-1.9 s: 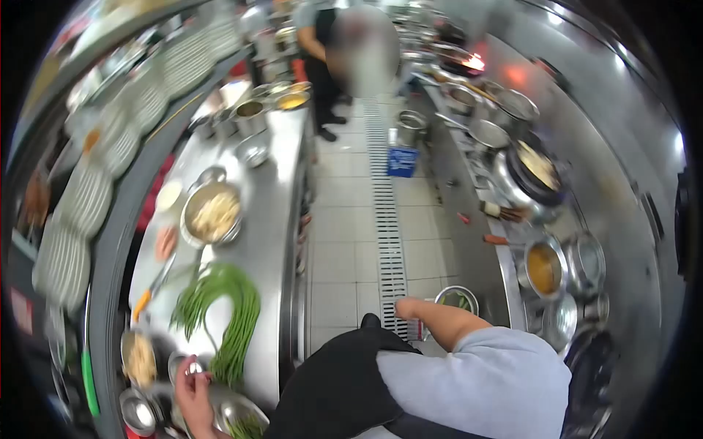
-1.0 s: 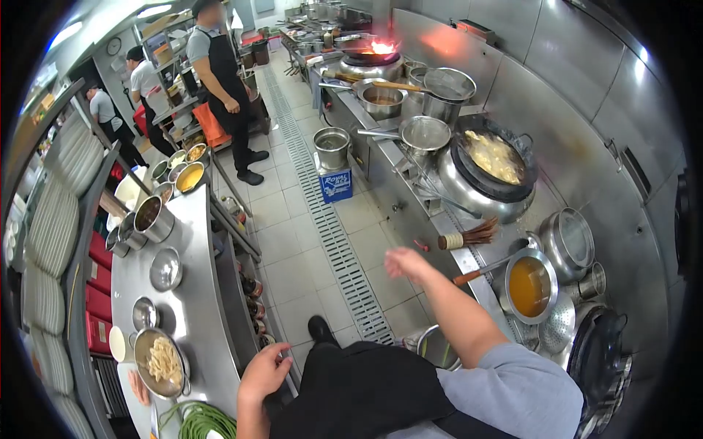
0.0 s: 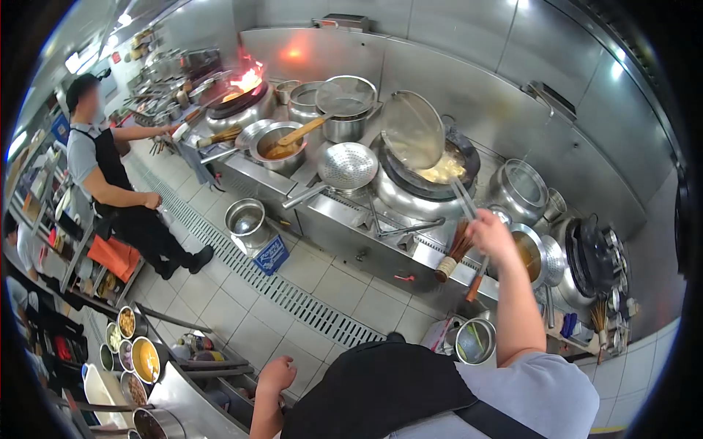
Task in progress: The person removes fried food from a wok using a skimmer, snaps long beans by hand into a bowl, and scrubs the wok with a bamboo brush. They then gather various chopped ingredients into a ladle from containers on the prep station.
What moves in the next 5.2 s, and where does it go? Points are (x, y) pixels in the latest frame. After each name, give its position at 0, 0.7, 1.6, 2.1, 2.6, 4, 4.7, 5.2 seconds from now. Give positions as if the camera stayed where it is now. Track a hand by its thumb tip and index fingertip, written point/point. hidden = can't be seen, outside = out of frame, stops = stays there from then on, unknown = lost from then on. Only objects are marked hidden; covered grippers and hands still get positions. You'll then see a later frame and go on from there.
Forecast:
wire mesh skimmer: (415, 133) (460, 112) (456, 121) (459, 111) (463, 139) (445, 113) (437, 122) (456, 124)
left hand: (293, 367)/(288, 359) (304, 379)/(295, 375) (316, 364)/(309, 362) (314, 377)/(308, 376) (310, 401)/(308, 400) (308, 390)/(307, 391) (314, 396)/(314, 401) (307, 390)/(306, 393)
right hand: (474, 225)/(468, 225) (482, 159)/(481, 159) (510, 190)/(509, 195) (485, 165)/(482, 164) (471, 184)/(470, 185) (473, 179)/(470, 178) (469, 172)/(466, 175) (508, 193)/(505, 193)

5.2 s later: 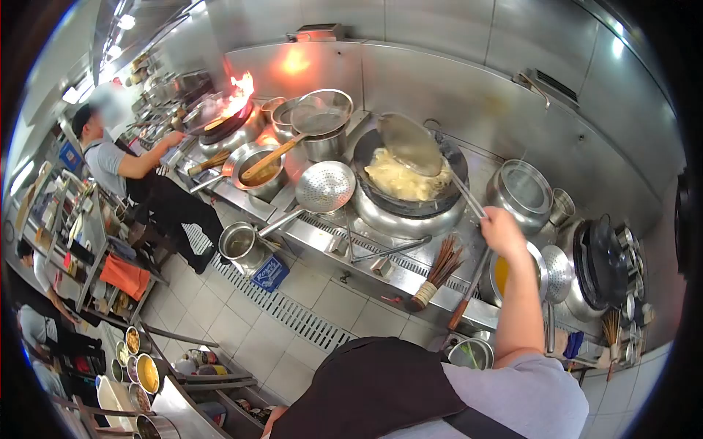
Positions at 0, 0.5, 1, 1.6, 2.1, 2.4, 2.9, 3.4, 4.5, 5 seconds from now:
wire mesh skimmer: (412, 146) (408, 143) (395, 156) (448, 143) (433, 147) (409, 148) (448, 125) (422, 150) (411, 142) (450, 129)
right hand: (482, 219)/(481, 219) (456, 218)/(456, 216) (466, 229)/(464, 233) (497, 212)/(497, 213) (451, 199)/(451, 200) (447, 205)/(448, 209) (485, 185)/(484, 187) (437, 199)/(438, 200) (451, 203)/(450, 205) (477, 193)/(476, 194)

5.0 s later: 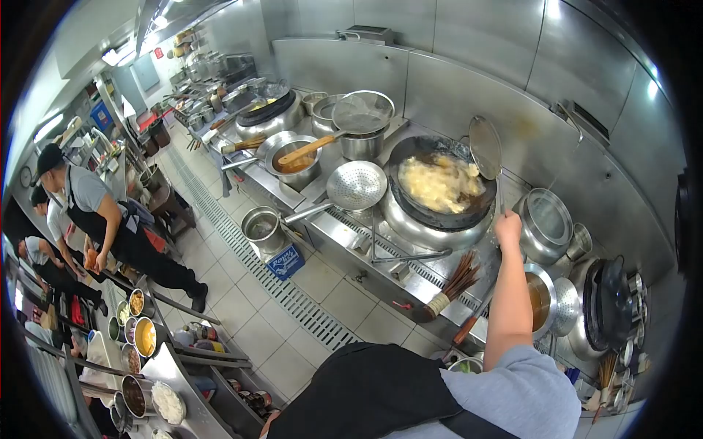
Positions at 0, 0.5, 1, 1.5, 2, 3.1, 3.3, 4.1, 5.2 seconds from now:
wire mesh skimmer: (485, 148) (494, 149) (470, 145) (455, 170) (454, 202) hidden hidden hidden hidden
right hand: (503, 214)/(502, 215) (508, 220)/(507, 221) (497, 219)/(497, 220) (470, 222)/(472, 219) (429, 257)/(431, 234) (385, 408)/(374, 401) (381, 429)/(371, 422) outside unknown

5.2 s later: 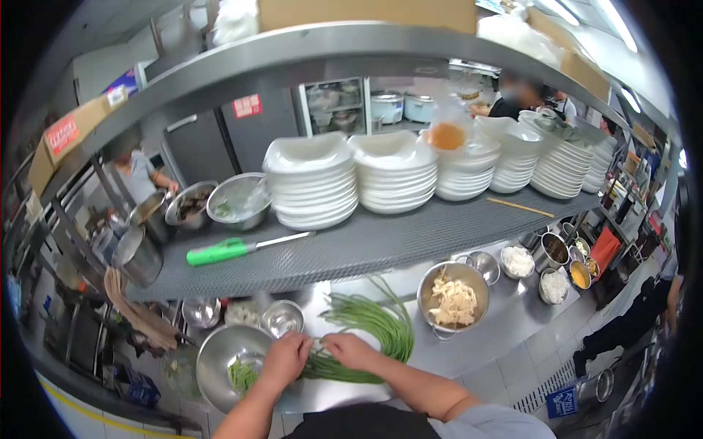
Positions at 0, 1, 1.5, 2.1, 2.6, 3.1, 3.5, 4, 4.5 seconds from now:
bunch of green long beans: (384, 335) (355, 342) (371, 340) (362, 333) (363, 335) (348, 335) (337, 340) (339, 338) (345, 340)
left hand: (312, 344)/(310, 340) (301, 368)/(302, 368) (302, 356)/(298, 358) (296, 352)/(297, 356) (291, 325)/(293, 317) (293, 341)/(294, 336) (289, 354)/(290, 348) (293, 359)/(288, 359) (285, 362)/(287, 363)
right hand: (325, 347)/(322, 341) (303, 370)/(306, 366) (307, 358)/(313, 358) (305, 359)/(304, 361) (314, 352)/(323, 357) (316, 352)/(319, 352) (303, 355)/(305, 351) (297, 362)/(303, 362) (297, 372)/(299, 370)

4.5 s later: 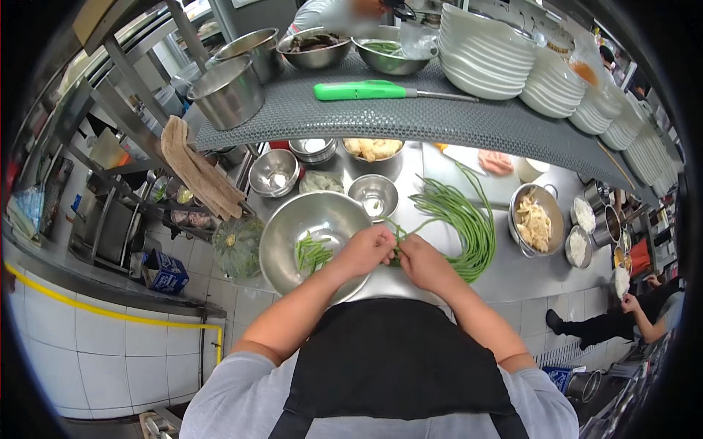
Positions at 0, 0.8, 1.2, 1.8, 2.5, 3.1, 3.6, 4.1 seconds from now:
left hand: (390, 240)/(390, 242) (401, 246)/(398, 252) (402, 242)/(399, 240) (397, 241)/(398, 247) (402, 248)/(401, 251) (395, 232)/(392, 239) (403, 246)/(404, 257) (406, 251)/(404, 259)
right hand: (402, 253)/(403, 251) (407, 256)/(413, 256) (412, 249)/(414, 247) (417, 251)/(418, 247) (418, 250)/(419, 248) (406, 258)/(408, 256) (417, 253)/(419, 251) (414, 255)/(418, 254)

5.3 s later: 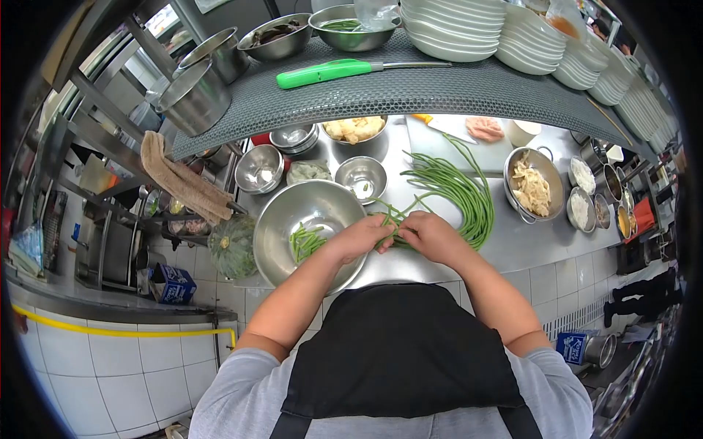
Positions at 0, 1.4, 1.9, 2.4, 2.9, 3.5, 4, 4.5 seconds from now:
left hand: (395, 226)/(395, 235) (385, 218)/(388, 223) (388, 227)/(392, 230) (380, 212)/(379, 215) (389, 227)/(391, 230) (377, 214)/(371, 212) (384, 220)/(386, 223) (390, 223)/(393, 224)

